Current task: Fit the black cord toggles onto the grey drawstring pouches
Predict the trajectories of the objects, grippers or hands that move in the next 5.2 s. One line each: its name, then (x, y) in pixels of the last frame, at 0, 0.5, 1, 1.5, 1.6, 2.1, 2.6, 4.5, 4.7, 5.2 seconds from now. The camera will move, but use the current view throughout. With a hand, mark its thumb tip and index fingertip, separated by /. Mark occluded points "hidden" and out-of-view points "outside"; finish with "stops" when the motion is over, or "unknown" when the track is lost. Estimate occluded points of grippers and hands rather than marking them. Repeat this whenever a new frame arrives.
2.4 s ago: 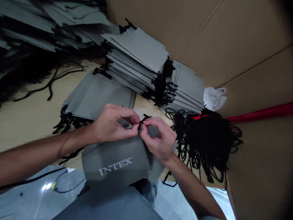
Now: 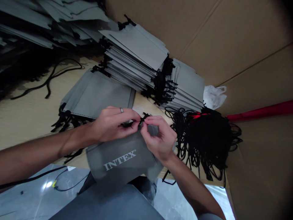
grey INTEX pouch with black drawstring: (120, 156) (115, 163) (117, 156) (116, 156) (116, 156) (116, 156) (118, 155) (117, 157) (117, 158) (119, 156)
left hand: (138, 120)/(140, 122) (138, 125)/(138, 123) (144, 122)/(145, 117) (142, 124)/(144, 120) (142, 123)/(144, 120) (143, 123)/(142, 119) (139, 123)/(142, 118) (138, 124)/(139, 122) (139, 124)/(140, 121) (142, 124)/(143, 125)
right hand: (146, 123)/(144, 124) (145, 124)/(145, 123) (148, 121)/(149, 119) (147, 120)/(150, 119) (148, 120)/(150, 119) (146, 121)/(145, 118) (147, 122)/(148, 119) (146, 124)/(145, 122) (146, 123)/(145, 120) (151, 120)/(151, 114)

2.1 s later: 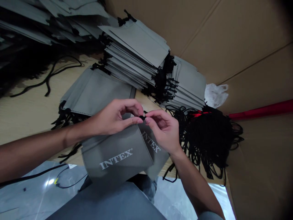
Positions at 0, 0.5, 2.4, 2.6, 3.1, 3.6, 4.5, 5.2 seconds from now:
grey INTEX pouch with black drawstring: (116, 154) (118, 153) (117, 156) (117, 156) (119, 154) (112, 152) (99, 151) (102, 148)
left hand: (144, 122)/(143, 117) (139, 121)/(142, 116) (138, 122)/(139, 120) (140, 122)/(140, 119) (142, 122)/(144, 124) (140, 123)/(137, 126) (137, 127)/(132, 131) (139, 124)/(136, 129)
right hand: (146, 119)/(146, 116) (148, 120)/(148, 117) (146, 122)/(145, 120) (146, 121)/(146, 119) (151, 118)/(152, 112) (147, 118)/(148, 116) (138, 130)/(142, 124) (140, 129)/(143, 120)

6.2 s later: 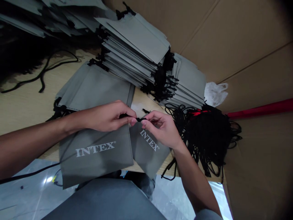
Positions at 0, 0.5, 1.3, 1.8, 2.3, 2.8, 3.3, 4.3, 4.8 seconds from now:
grey INTEX pouch with black drawstring: (97, 147) (98, 147) (96, 149) (99, 148) (101, 150) (102, 151) (102, 152) (108, 148) (106, 151)
left hand: (137, 122)/(129, 128) (135, 122)/(129, 128) (135, 126)/(133, 133) (137, 122)/(137, 125) (138, 118)/(140, 116) (137, 118)/(139, 118) (136, 120)/(135, 121) (136, 117)/(137, 118) (135, 119)/(135, 121)
right hand: (140, 124)/(144, 123) (139, 123)/(141, 120) (136, 130)/(137, 126) (140, 122)/(143, 117) (142, 119)/(143, 116) (143, 120)/(142, 116) (141, 121)/(140, 118) stops

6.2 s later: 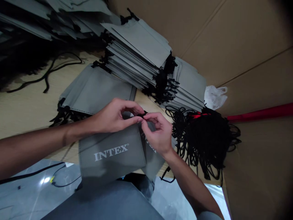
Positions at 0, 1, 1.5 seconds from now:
left hand: (141, 120)/(144, 115) (142, 124)/(145, 116) (138, 122)/(140, 124)

